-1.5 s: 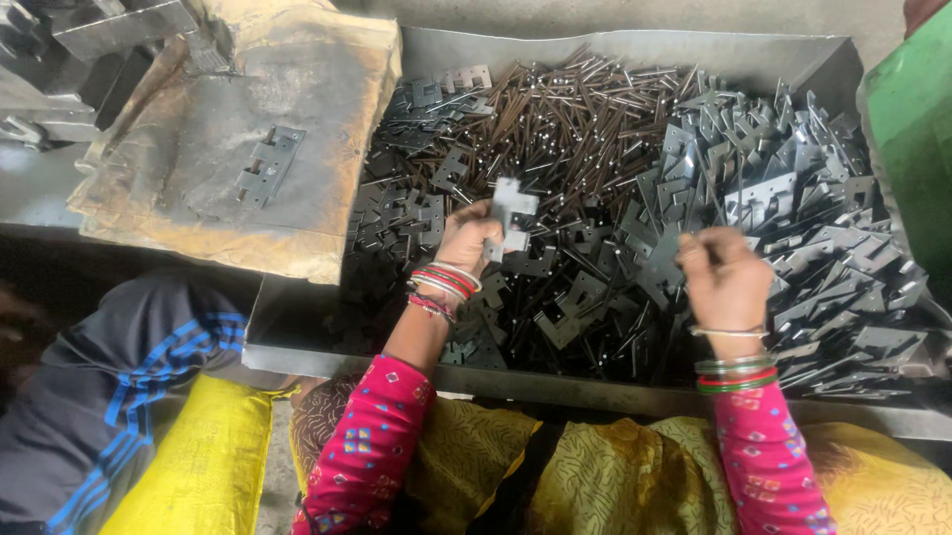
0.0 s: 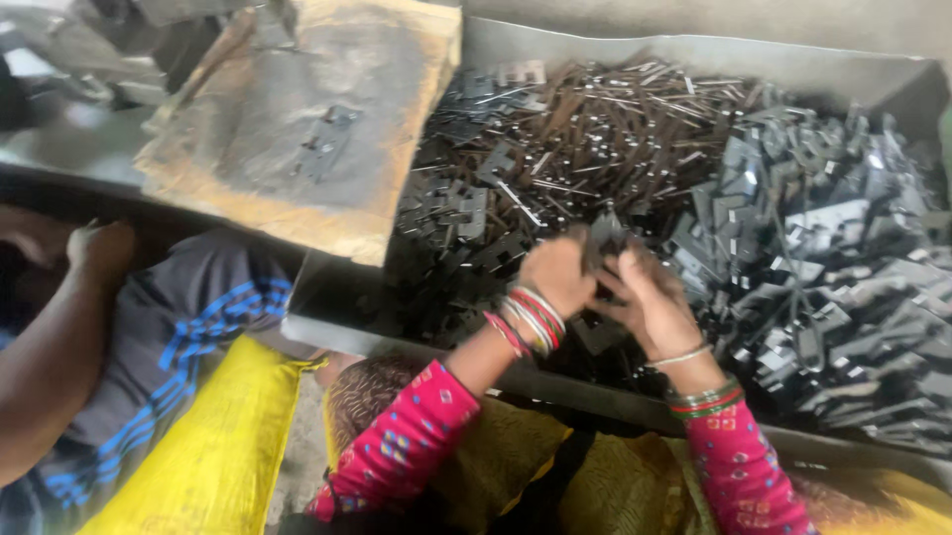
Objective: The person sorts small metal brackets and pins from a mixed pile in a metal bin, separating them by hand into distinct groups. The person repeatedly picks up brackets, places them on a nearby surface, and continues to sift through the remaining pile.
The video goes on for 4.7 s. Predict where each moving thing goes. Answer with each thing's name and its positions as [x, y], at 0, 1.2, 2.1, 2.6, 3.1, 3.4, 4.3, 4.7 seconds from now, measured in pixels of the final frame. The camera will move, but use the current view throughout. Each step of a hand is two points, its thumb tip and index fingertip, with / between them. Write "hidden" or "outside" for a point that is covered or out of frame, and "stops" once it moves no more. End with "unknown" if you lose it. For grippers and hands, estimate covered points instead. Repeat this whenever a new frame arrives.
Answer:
notched metal hinge plate: [601, 242] [258, 150] [258, 150] [258, 150] [258, 150] [258, 150] hidden hidden
notched metal hinge plate: [613, 250] [276, 154] [276, 154] [276, 154] [276, 154] [276, 154] hidden hidden
notched metal hinge plate: hidden [523, 218] [579, 258] [540, 203] [637, 275] [590, 239] [220, 114] [223, 154]
notched metal hinge plate: hidden [655, 280] [640, 297] [757, 285] [657, 287] [605, 242] [232, 119] [243, 159]
left hand: [586, 264]/[581, 245] [538, 229]/[530, 217] [566, 225]/[560, 228] [541, 183]/[542, 187] [640, 310]/[622, 269] [576, 231]/[586, 222] [209, 118]/[214, 118] [371, 108]/[367, 95]
right hand: [630, 263]/[617, 248] [647, 279]/[657, 278] [621, 307]/[646, 290] [757, 258]/[736, 262] [693, 265]/[628, 267] [627, 263]/[633, 240] [569, 289]/[575, 254] [575, 283]/[579, 241]

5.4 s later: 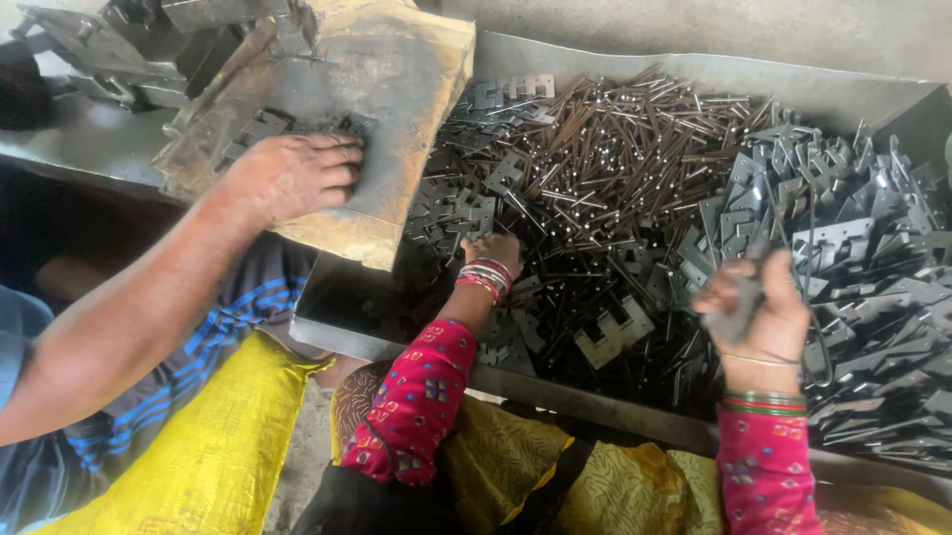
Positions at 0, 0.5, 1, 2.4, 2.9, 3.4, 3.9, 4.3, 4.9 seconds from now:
notched metal hinge plate: hidden [530, 243] [570, 200] [371, 143] [336, 155] stops
notched metal hinge plate: [739, 302] [609, 272] [710, 297] [386, 144] [353, 159] stops
notched metal hinge plate: hidden hidden hidden hidden [702, 301] [624, 332] [581, 346] [619, 335] [691, 323]
left hand: [516, 265]/[505, 253] [524, 236]/[520, 234] [559, 186]/[566, 187] [405, 156]/[402, 138] [539, 298]/[539, 291] [530, 333]/[529, 306] [519, 329]/[526, 310] [528, 334]/[534, 323] [579, 255]/[573, 254]
right hand: [787, 252]/[750, 257] [603, 285]/[614, 270] [728, 252]/[717, 258] [585, 361]/[597, 338] [760, 306]/[750, 300] [603, 347]/[606, 334] [576, 356]/[570, 332] [603, 333]/[609, 322] [681, 299]/[676, 292]

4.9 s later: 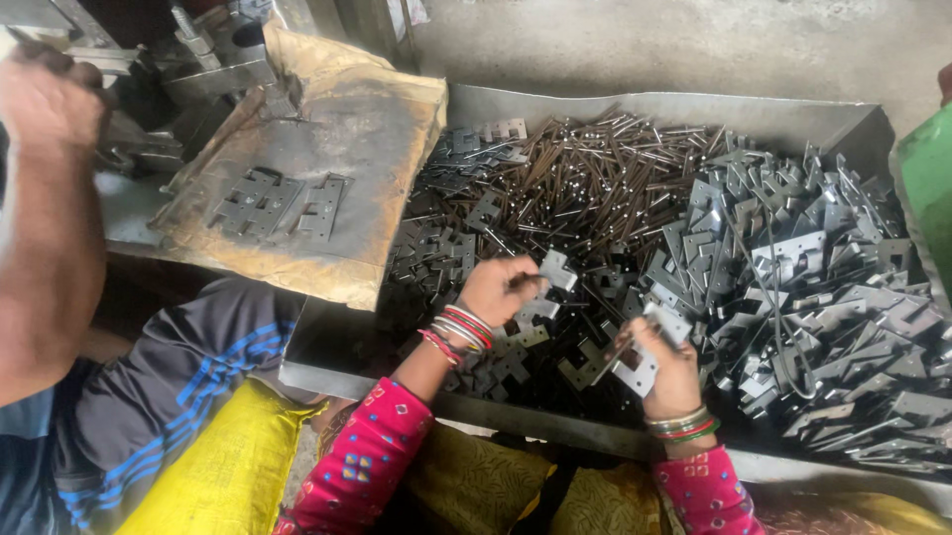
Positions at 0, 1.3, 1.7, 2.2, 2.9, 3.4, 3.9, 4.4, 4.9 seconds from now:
notched metal hinge plate: [546, 288] [565, 264] [473, 214] [439, 199] [302, 214] [302, 214] [302, 214] [302, 214] hidden
notched metal hinge plate: [652, 346] [573, 263] [490, 216] [452, 201] [319, 218] [319, 218] [319, 218] [319, 218] hidden
notched metal hinge plate: hidden hidden hidden hidden hidden hidden [511, 273] [519, 252] [560, 272]
notched metal hinge plate: hidden hidden [589, 335] [580, 346] [564, 353] [667, 352] [560, 338] [642, 337] [571, 270]
left hand: [542, 287]/[538, 287] [543, 289]/[550, 258] [481, 248]/[487, 213] [431, 224]/[442, 192] [444, 221]/[433, 222] [519, 318]/[515, 306] [531, 282]/[522, 273] [528, 249]/[526, 244] [538, 295]/[539, 279]
right hand: [642, 324]/[638, 318] [592, 363]/[582, 336] [605, 331]/[616, 329] [585, 356]/[590, 325] [586, 358]/[589, 340] [668, 319]/[648, 331] [573, 358]/[567, 339] [663, 309]/[647, 309] [599, 304]/[603, 288]

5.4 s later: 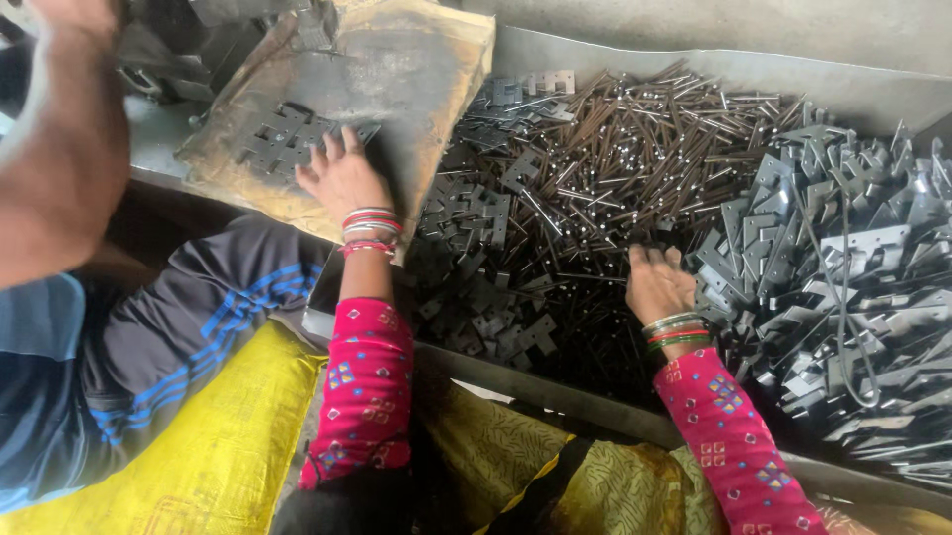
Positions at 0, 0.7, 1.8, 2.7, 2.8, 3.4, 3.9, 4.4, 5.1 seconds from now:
notched metal hinge plate: hidden hidden [588, 206] [472, 124] [403, 131] [347, 147] [347, 147] [347, 147] hidden
notched metal hinge plate: hidden [671, 281] [655, 254] [483, 121] [413, 131] [364, 151] [364, 151] [364, 151] hidden
notched metal hinge plate: hidden hidden hidden hidden hidden hidden [500, 202] [490, 212] [553, 194]
notched metal hinge plate: hidden hidden hidden hidden hidden [811, 265] [634, 263] [619, 278] [623, 275]
left hand: [355, 151]/[342, 114] [553, 315]/[549, 311] [557, 218]/[576, 192] [452, 171]/[458, 147] [387, 151]/[385, 126] [508, 220]/[506, 213] [502, 227]/[488, 203] [500, 215]/[494, 206] [510, 214]/[531, 183]
right hand: [641, 273]/[638, 256] [652, 284]/[676, 262] [655, 266]/[659, 255] [694, 262]/[719, 244] [696, 263]/[725, 244] [876, 264]/[855, 273] [633, 281]/[640, 264] [616, 300]/[623, 284] [627, 292]/[630, 283]

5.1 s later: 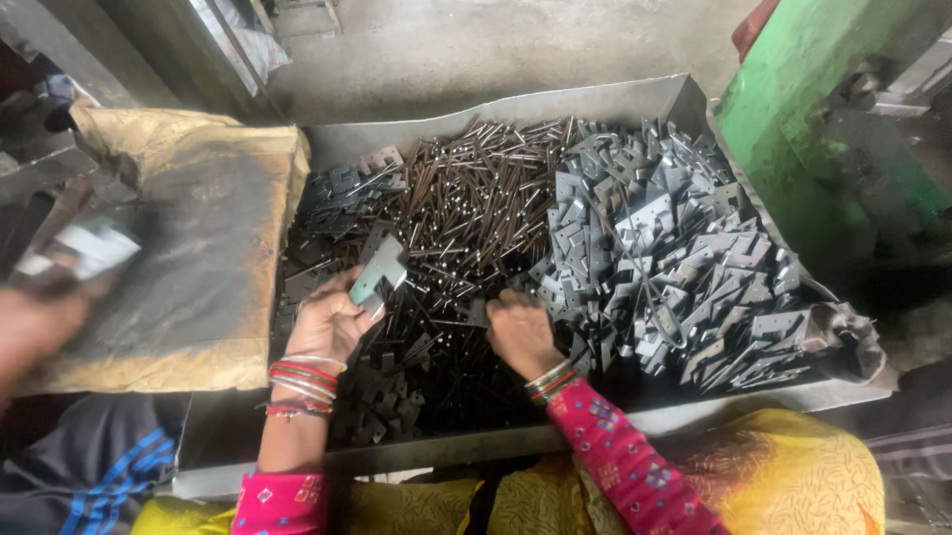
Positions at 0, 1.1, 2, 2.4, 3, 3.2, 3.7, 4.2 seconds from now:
notched metal hinge plate: [378, 270] [175, 265] [159, 299] [159, 299] [159, 299] [159, 299] [159, 299] hidden
notched metal hinge plate: [482, 312] [189, 264] [179, 298] [179, 298] [179, 298] [179, 298] hidden hidden
notched metal hinge plate: hidden hidden hidden [430, 314] [426, 257] [492, 301] [254, 232] [113, 265]
notched metal hinge plate: hidden hidden [620, 238] [530, 308] [560, 318] [520, 317] [264, 230] [129, 262]
left hand: [354, 298]/[367, 263] [189, 284]/[186, 266] [421, 357]/[416, 342] [432, 322]/[428, 308] [421, 272]/[417, 257] [495, 317]/[485, 297] [251, 261]/[240, 241] [134, 252]/[108, 251]
right hand: [497, 323]/[497, 314] [543, 289]/[552, 275] [620, 273]/[616, 252] [539, 323]/[536, 303] [559, 293]/[547, 288] [533, 290]/[519, 296] [554, 270]/[574, 262] [567, 250]/[579, 248]

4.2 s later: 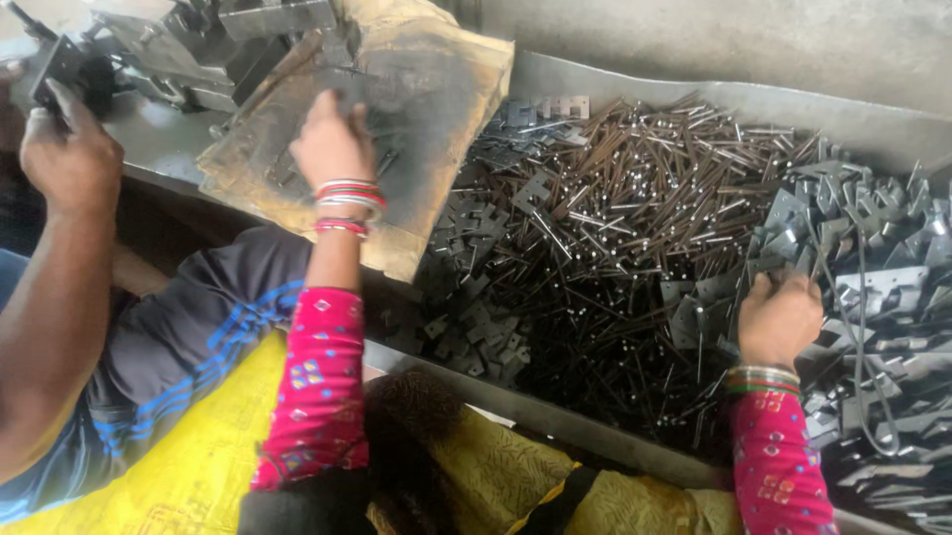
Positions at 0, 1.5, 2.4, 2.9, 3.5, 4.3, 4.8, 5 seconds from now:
notched metal hinge plate: hidden [556, 205] [649, 290] [399, 146] [373, 164] hidden hidden hidden
notched metal hinge plate: hidden [573, 354] [663, 301] [410, 146] [389, 168] hidden hidden hidden
notched metal hinge plate: hidden hidden hidden hidden hidden [556, 208] [579, 226] [606, 216]
notched metal hinge plate: hidden hidden hidden hidden [775, 294] [607, 334] [645, 323] [712, 335]
left hand: [364, 114]/[346, 106] [563, 211]/[559, 190] [631, 306]/[645, 273] [399, 156]/[389, 127] [489, 293]/[484, 279] [558, 215]/[561, 209] [548, 182]/[588, 212] [589, 217]/[600, 188]
right hand: [758, 281]/[775, 286] [586, 370]/[594, 355] [691, 301]/[665, 288] [747, 301]/[782, 305] [829, 303]/[834, 306] [600, 343]/[610, 343] [634, 334]/[639, 323] [713, 317]/[692, 302]

